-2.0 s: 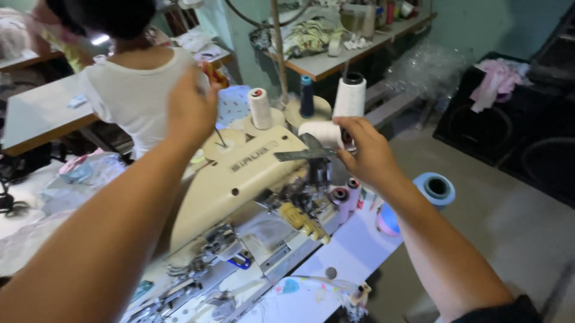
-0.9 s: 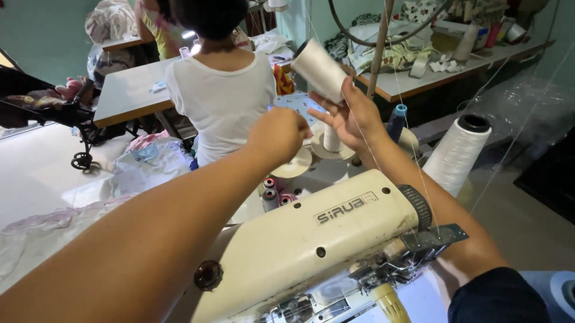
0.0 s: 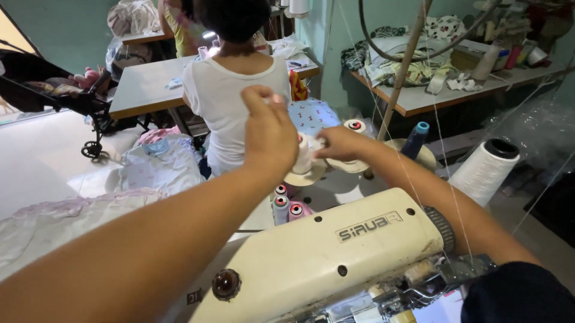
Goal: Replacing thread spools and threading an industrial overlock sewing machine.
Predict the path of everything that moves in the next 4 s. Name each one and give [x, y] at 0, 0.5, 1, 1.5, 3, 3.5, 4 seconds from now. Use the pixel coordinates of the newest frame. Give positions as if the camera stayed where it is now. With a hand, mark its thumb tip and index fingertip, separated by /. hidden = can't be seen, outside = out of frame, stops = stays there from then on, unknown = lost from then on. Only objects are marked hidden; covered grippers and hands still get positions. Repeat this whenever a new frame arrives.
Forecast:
white thread strand: hidden hidden [357, 101] [358, 94] [357, 75] [349, 67] [352, 58]
left hand: [275, 101]/[270, 97] [319, 121]/[323, 132] [300, 152]/[300, 132] [331, 80]/[337, 79] [329, 64]/[329, 73] [337, 68]/[337, 77] [348, 48]/[333, 73]
right hand: [314, 155]/[314, 139] [335, 72]/[316, 74] [342, 71]/[332, 82] [355, 76]/[346, 87] [370, 98]/[354, 106] [356, 62]/[354, 74] [350, 71]/[347, 69]

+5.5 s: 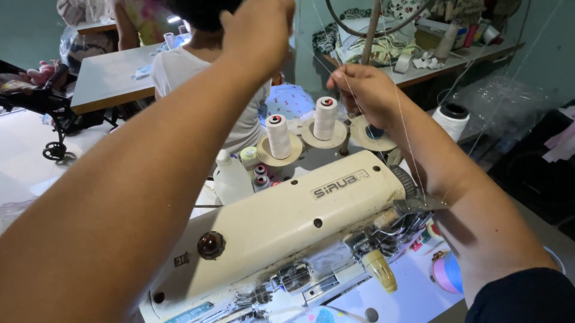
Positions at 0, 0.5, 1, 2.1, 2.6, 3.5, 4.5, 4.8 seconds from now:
left hand: [281, 54]/[288, 31] [221, 100]/[226, 107] outside [199, 322]/[189, 307] outside/[110, 319] outside outside [182, 313]/[185, 300]
right hand: [336, 74]/[332, 88] [420, 110]/[394, 112] outside outside outside outside outside outside

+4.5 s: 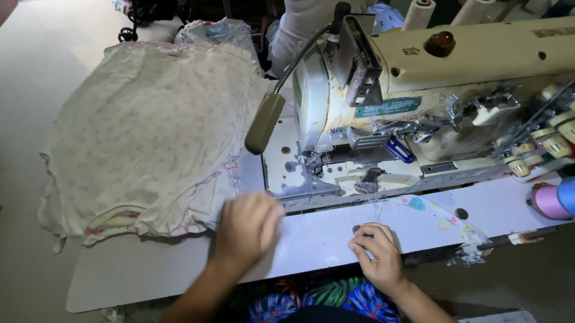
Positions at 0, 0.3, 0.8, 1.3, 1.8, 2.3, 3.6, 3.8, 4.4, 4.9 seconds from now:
left hand: [278, 211]/[275, 210] [297, 156]/[299, 149] [301, 166]/[295, 148] [252, 143]/[251, 114] [251, 134]/[251, 134] [278, 163]/[261, 167] [298, 164]/[293, 150] [301, 161]/[296, 162] [286, 158]/[280, 146] [288, 156]/[281, 140]
right hand: [352, 244]/[351, 245] [356, 241]/[355, 243] [355, 239]/[354, 240] [356, 239]/[355, 239] [354, 238]/[354, 241] [353, 236]/[353, 239] [451, 205]/[459, 190] [452, 204]/[459, 190] [475, 165]/[488, 151] [459, 197]/[488, 181]

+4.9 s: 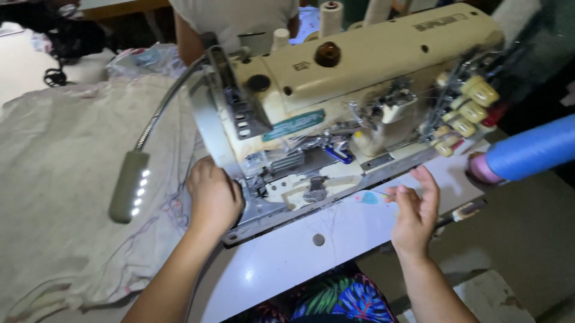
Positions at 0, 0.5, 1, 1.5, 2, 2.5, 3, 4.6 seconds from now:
thin metal tweezers: [386, 195] [375, 202] [377, 203] [389, 199] hidden hidden hidden hidden
left hand: [233, 183]/[222, 168] [230, 186]/[236, 185] [223, 198]/[229, 192] [233, 199]/[238, 185] [199, 187]/[192, 173] [246, 189]/[239, 179] [152, 190]/[138, 166] outside
right hand: [404, 189]/[425, 169] [375, 208]/[387, 191] [371, 208]/[381, 191] [407, 202]/[414, 188] [359, 217]/[362, 201] [342, 223]/[342, 208] [319, 210]/[314, 192] [372, 281]/[367, 278]

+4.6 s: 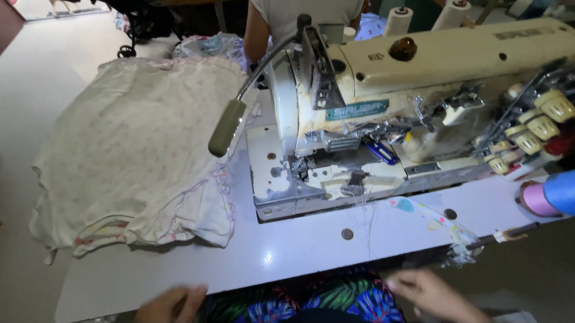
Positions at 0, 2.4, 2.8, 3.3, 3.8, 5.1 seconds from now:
white thread strand: hidden hidden [301, 157] [342, 226] hidden [354, 226]
left hand: [208, 275]/[207, 287] [234, 301]/[218, 321] [280, 170]/[288, 181] unknown
right hand: [392, 285]/[387, 282] [389, 289]/[387, 290] [319, 163]/[315, 175] [364, 266]/[367, 281] [414, 268]/[411, 261] [380, 229]/[376, 234]

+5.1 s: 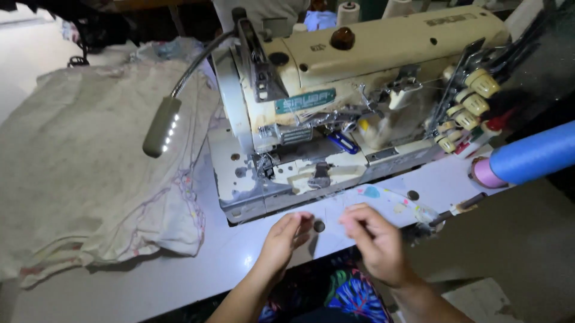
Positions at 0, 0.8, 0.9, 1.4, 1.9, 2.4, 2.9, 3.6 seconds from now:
blue thread snips: [343, 142] [339, 131] [337, 141] [322, 211] [402, 280] [333, 168] [349, 250] [307, 173]
hinged sewing machine front cover: [327, 175] [327, 175] [327, 175] [327, 175] [327, 175] [316, 170] [323, 208] [310, 211]
white thread strand: [325, 218] [293, 193] [287, 202] [285, 193] [278, 196] [269, 200] stops
left hand: [299, 214]/[311, 216] [321, 220]/[332, 229] [315, 241]/[333, 246] [336, 269]/[337, 278] [310, 241]/[323, 230] [302, 251]/[299, 256] [300, 256]/[299, 256] [300, 252]/[300, 250]
right hand: [349, 218]/[346, 223] [330, 137]/[349, 148] [342, 138]/[352, 144] [306, 219]/[294, 212] [387, 275]/[383, 285] [328, 167]/[321, 157] [358, 236]/[338, 230] [306, 166]/[296, 162]

